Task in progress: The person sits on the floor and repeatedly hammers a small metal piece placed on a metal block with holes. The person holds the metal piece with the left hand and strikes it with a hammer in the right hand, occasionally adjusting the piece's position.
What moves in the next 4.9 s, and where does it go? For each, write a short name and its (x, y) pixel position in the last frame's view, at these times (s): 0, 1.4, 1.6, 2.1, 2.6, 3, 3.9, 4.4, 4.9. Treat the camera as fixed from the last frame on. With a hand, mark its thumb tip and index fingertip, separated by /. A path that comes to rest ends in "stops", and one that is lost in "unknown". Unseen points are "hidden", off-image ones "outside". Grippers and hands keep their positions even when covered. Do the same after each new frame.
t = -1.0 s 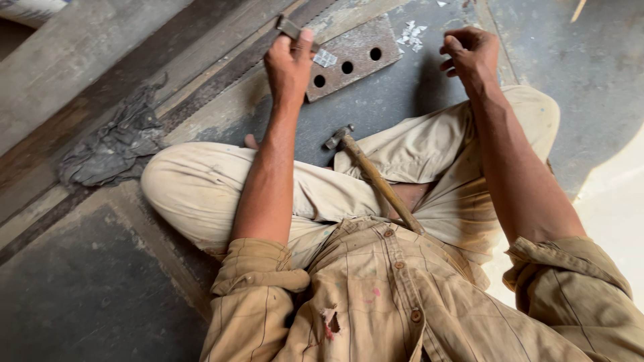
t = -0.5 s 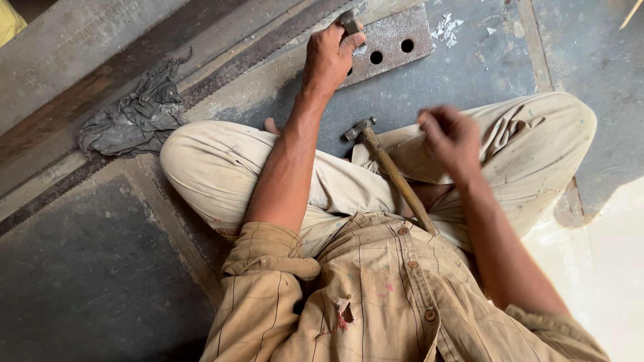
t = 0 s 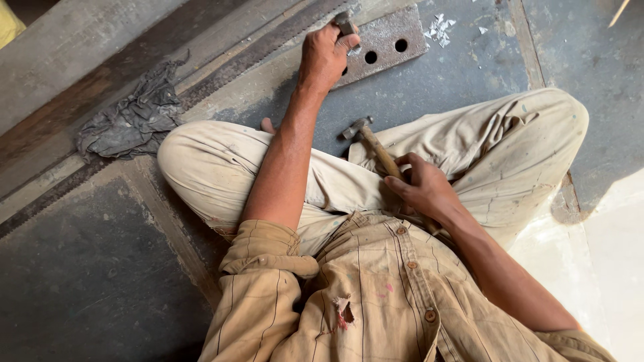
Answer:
ball-peen hammer with wooden handle: (387, 164) (422, 76) (433, 74) (482, 79) (428, 73) (456, 97) (423, 76) (461, 89) (579, 182)
short steel chisel: (347, 27) (364, 32) (350, 27) (357, 28) (366, 31) (351, 26) (360, 27) (353, 31) (360, 32)
small patterned silver metal piece: (355, 49) (327, 25) (327, 24) (329, 24) (331, 23) (353, 46) (331, 23) (353, 49) (331, 27)
right hand: (386, 180)/(399, 166) (437, 114)/(449, 125) (429, 121)/(441, 136) (471, 134)/(468, 142) (432, 120)/(440, 133) (448, 142)/(449, 159) (425, 126)/(434, 139) (454, 143)/(454, 156) (497, 122)/(483, 122)

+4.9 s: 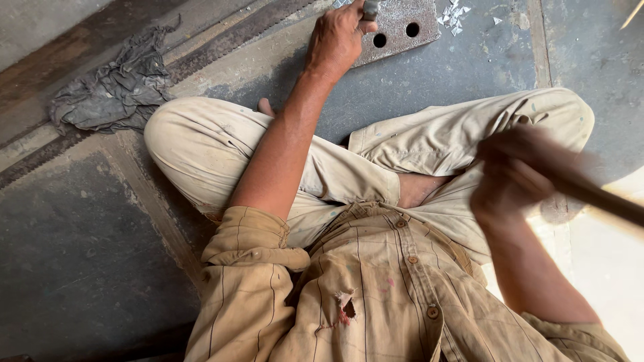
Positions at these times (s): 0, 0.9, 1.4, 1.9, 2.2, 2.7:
ball-peen hammer with wooden handle: (584, 191) (514, 70) (427, 68) (423, 122) (419, 121) (522, 95)
short steel chisel: (369, 12) (362, 8) (369, 6) outside (357, 20) (316, 5)
small patterned silver metal piece: (342, 4) (365, 31) (338, 5) (361, 38) stops
left hand: (373, 24)/(366, 13) (371, 19)/(364, 9) (374, 18)/(365, 7) outside (357, 35)/(355, 8) (333, 3)/(313, 9)
right hand: (509, 123)/(494, 122) (488, 142)/(477, 149) (425, 125)/(438, 138) (421, 161)/(421, 177) (416, 156)/(418, 171) (494, 148)/(491, 163)

